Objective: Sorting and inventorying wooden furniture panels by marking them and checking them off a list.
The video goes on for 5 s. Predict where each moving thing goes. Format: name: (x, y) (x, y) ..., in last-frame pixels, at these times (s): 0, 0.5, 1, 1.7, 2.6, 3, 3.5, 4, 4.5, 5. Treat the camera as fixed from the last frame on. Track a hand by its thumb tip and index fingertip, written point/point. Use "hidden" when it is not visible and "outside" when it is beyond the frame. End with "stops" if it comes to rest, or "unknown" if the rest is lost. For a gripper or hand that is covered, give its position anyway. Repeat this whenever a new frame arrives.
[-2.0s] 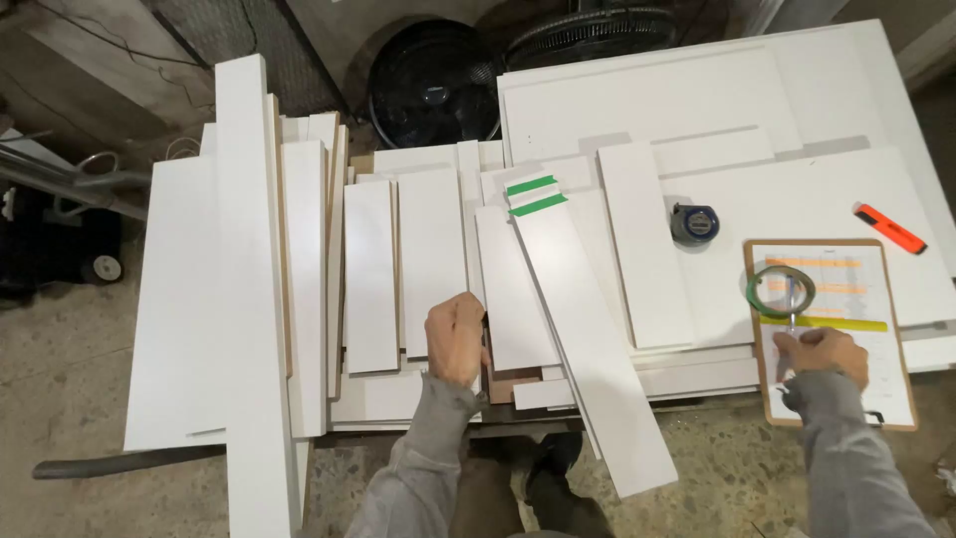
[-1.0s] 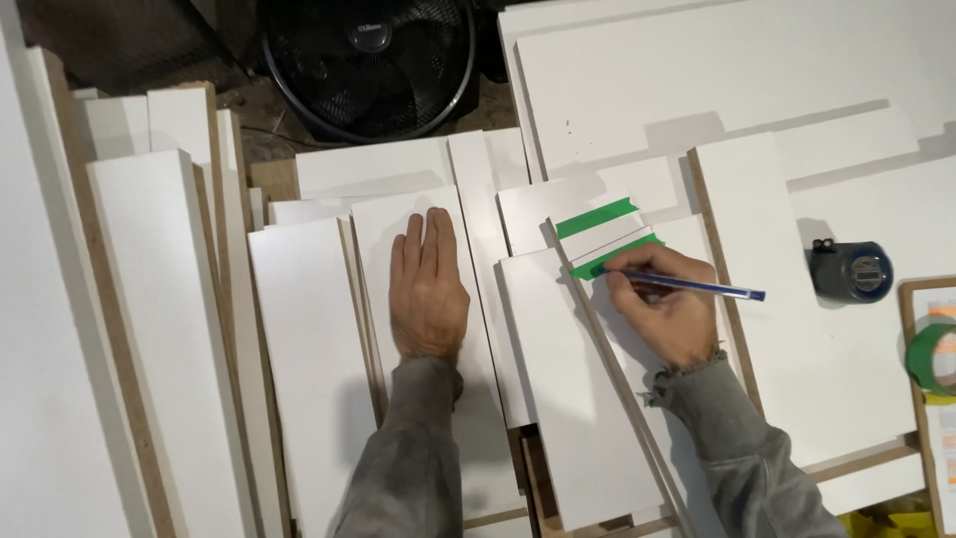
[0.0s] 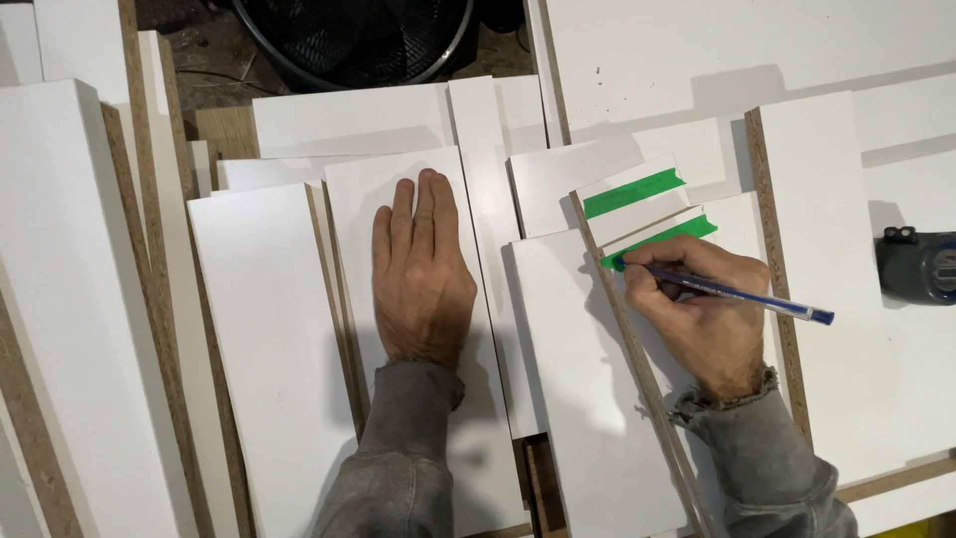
blue ballpoint pen: (726, 291) (728, 291) (733, 291) (740, 289) (741, 287) (749, 288) (743, 286) (748, 286) stops
right hand: (636, 265)/(636, 255) (639, 262)/(640, 252) (645, 262)/(646, 252) (646, 261)/(651, 251) (647, 259)/(652, 251) (652, 257)/(656, 250) (650, 255)/(654, 248) (654, 252)/(655, 247) stops

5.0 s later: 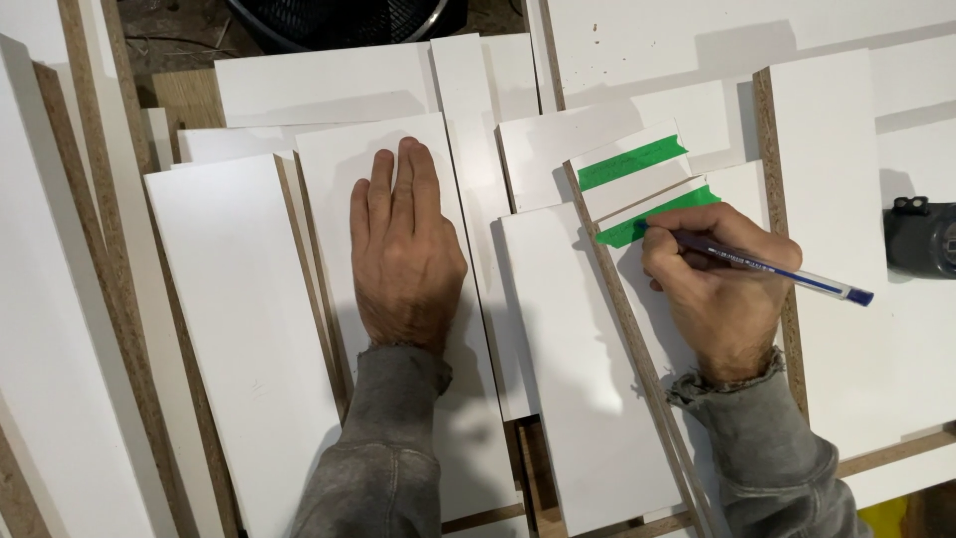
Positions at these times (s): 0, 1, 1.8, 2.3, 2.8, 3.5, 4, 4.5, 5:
blue ballpoint pen: (756, 262) (761, 260) (768, 257) (766, 256) (764, 258) (767, 257) stops
right hand: (655, 225)/(658, 222) (662, 223)/(664, 220) (672, 226)/(674, 218) (670, 223)/(671, 219) (672, 222)/(672, 219) stops

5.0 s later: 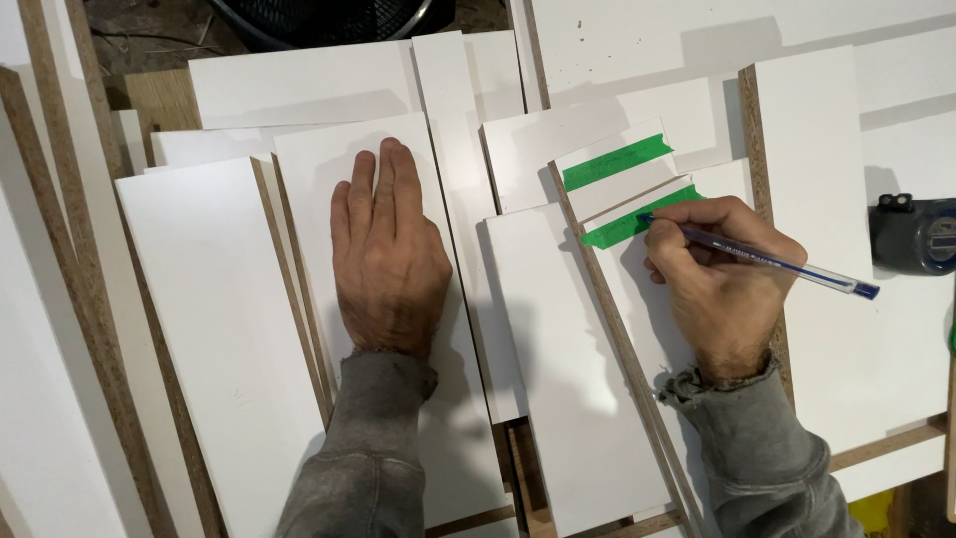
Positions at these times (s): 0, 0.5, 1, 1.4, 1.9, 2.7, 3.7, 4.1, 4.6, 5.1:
blue ballpoint pen: (759, 256) (757, 256) (757, 257) (760, 257) (767, 256) (771, 253) (793, 253) (782, 247) (786, 247) (790, 246)
right hand: (663, 221)/(664, 215) (661, 219)/(662, 216) (662, 219)/(664, 216) (661, 218)/(664, 215) (674, 215)/(674, 214) (673, 218)/(675, 217) (695, 211)/(694, 210) (685, 212)/(687, 209) (689, 208)/(689, 205) (697, 204)/(697, 204)

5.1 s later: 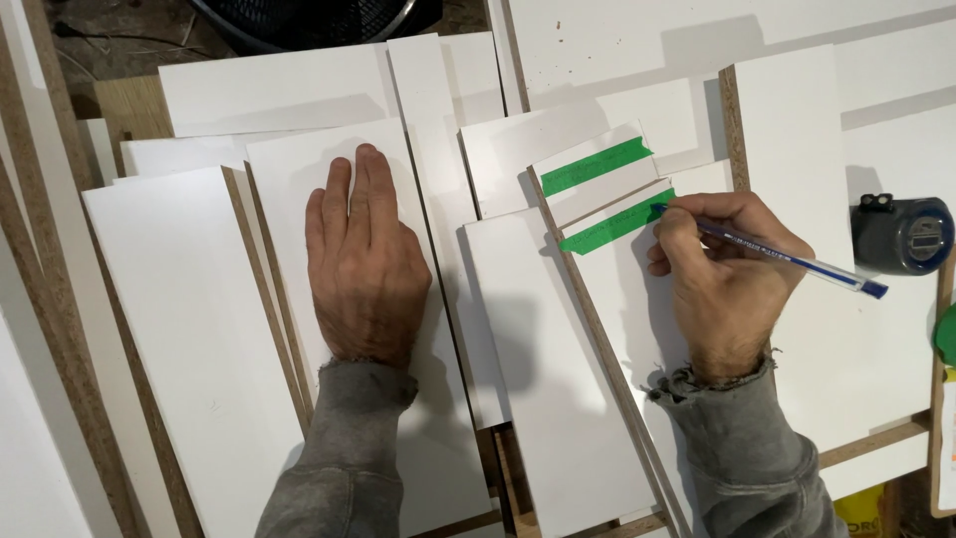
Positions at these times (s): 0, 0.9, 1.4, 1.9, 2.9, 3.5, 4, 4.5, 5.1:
blue ballpoint pen: (769, 250) (771, 249) (779, 250) (798, 257) (745, 267) (743, 265) (786, 275) (717, 439) (674, 367)
pair of narrow white boards with green tape: (690, 405) (690, 405) (690, 405) (690, 405) (690, 405) (690, 405) (690, 405) (689, 432) (673, 374)
left hand: (379, 218)/(366, 155) (377, 214)/(366, 154) (379, 216)/(367, 154) (375, 214)/(364, 153) (379, 212)/(367, 150) (379, 213)/(365, 152) (356, 227)/(373, 151) (361, 226)/(377, 166) (379, 213)/(383, 162)
right hand: (676, 207)/(677, 207) (676, 207)/(678, 208) (688, 206)/(688, 209) (705, 209)/(701, 215) (649, 234)/(651, 227) (646, 232)/(649, 226) (703, 214)/(693, 204) (629, 444)/(731, 400) (602, 386)/(686, 345)

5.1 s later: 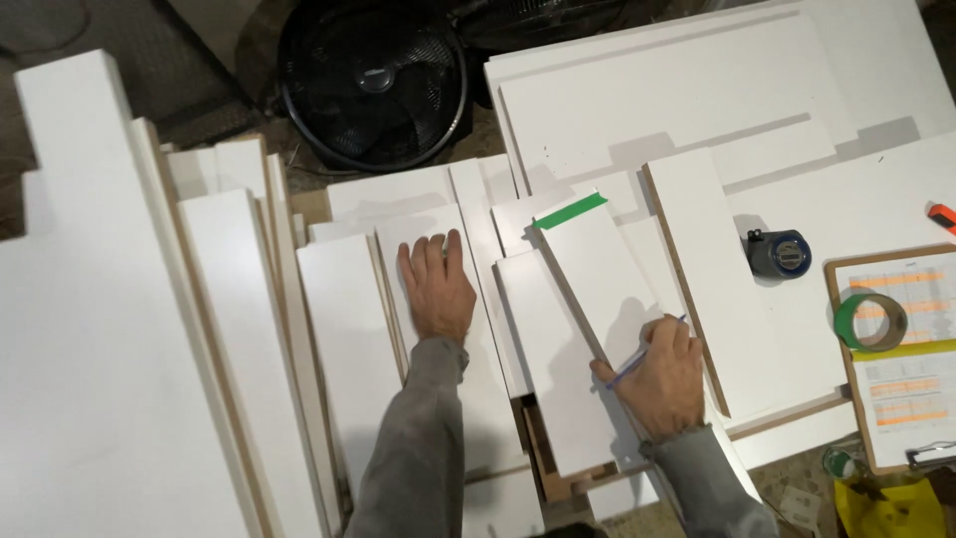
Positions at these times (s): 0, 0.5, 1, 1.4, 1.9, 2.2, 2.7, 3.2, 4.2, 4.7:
blue ballpoint pen: (642, 354) (673, 509) hidden outside hidden hidden hidden hidden outside outside
pair of narrow white boards with green tape: (642, 359) (661, 483) hidden hidden hidden hidden hidden hidden outside outside
left hand: (447, 265)/(450, 234) (586, 511)/(549, 445) unknown
right hand: (596, 371)/(649, 339) outside/(671, 474) unknown

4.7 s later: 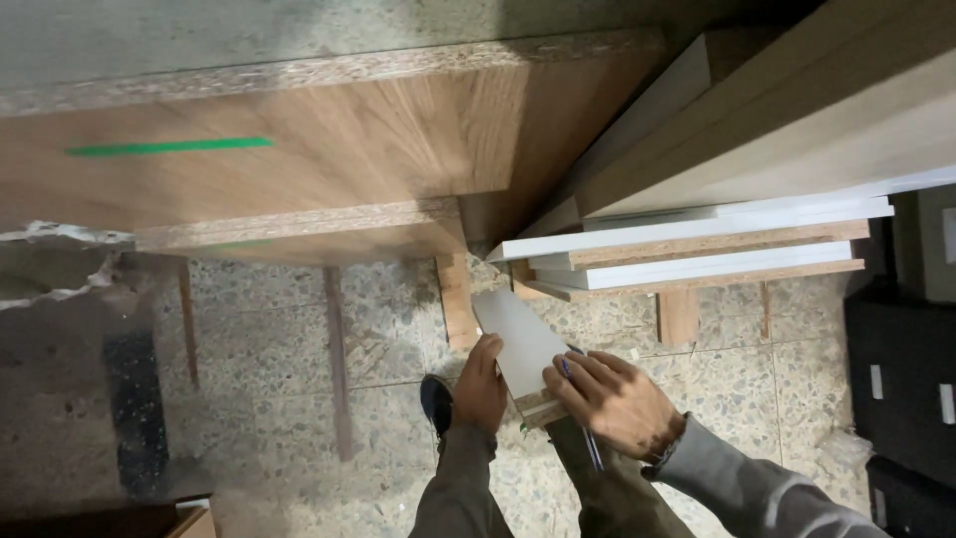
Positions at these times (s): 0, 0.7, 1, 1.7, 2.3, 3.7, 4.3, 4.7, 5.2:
blue ballpoint pen: (581, 414) (563, 308) (572, 307) (634, 310) (632, 306) (630, 305) (622, 299) (643, 335) (885, 520)
pair of narrow white boards with green tape: (526, 356) (535, 281) (537, 282) (554, 286) (546, 277) (552, 278) (476, 338) (493, 457) outside
left hand: (502, 369)/(500, 341) (515, 294)/(519, 277) (514, 288)/(516, 279) (524, 277)/(533, 274) (545, 287)/(522, 261) (554, 292)/(535, 269) (457, 346)/(455, 331) (531, 444)/(503, 407) outside/(920, 514)
right hand: (568, 393)/(555, 365) (550, 297)/(552, 281) (558, 304)/(551, 271) (627, 303)/(631, 281) (636, 295)/(631, 281) (629, 294)/(630, 281) (641, 291)/(632, 277) (643, 325)/(661, 301) (891, 511)/(881, 479)

